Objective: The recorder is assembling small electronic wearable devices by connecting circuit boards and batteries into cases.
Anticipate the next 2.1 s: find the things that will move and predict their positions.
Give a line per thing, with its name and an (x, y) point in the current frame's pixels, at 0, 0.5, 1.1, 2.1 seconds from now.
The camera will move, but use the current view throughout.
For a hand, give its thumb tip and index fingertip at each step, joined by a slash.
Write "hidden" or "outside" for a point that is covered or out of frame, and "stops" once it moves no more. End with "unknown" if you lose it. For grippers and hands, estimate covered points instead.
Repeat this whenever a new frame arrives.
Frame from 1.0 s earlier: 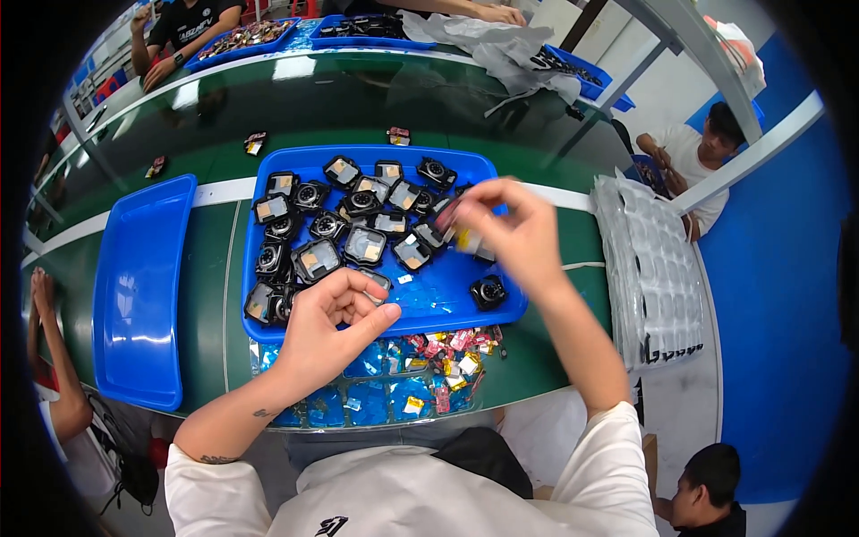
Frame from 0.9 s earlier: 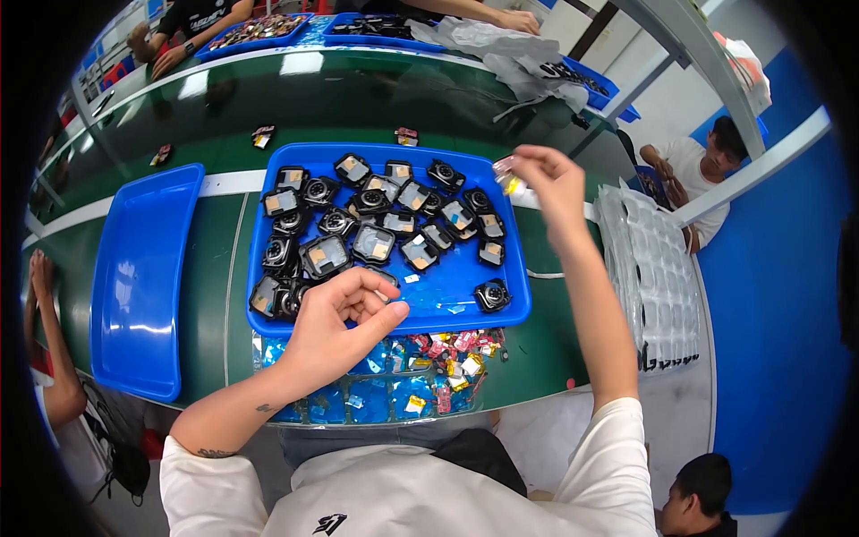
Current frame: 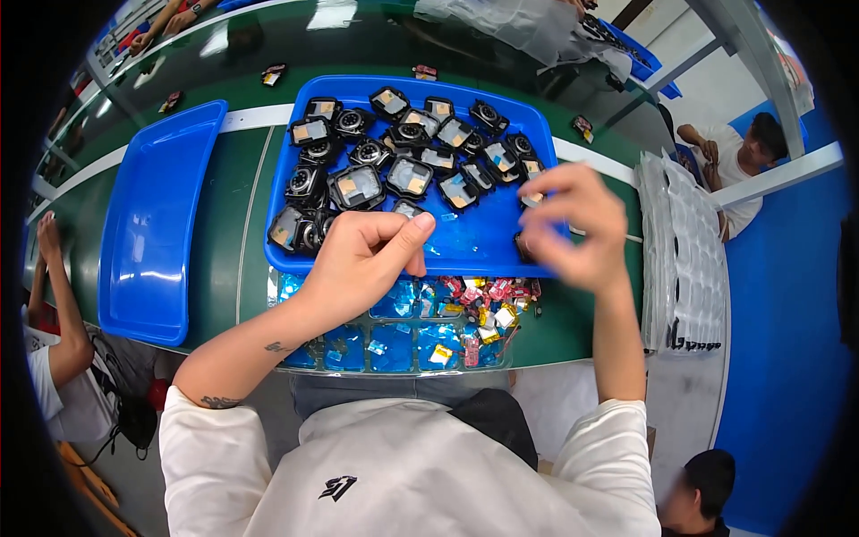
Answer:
red circuit board with attached battery: hidden (469, 293) (471, 303) (470, 270)
left hand: (433, 225)/(418, 268) (453, 313)/(452, 282) (454, 311)/(453, 290) (451, 284)/(445, 273)
right hand: (533, 225)/(541, 211) (485, 321)/(495, 307) (477, 296)/(469, 270) (499, 271)/(504, 262)

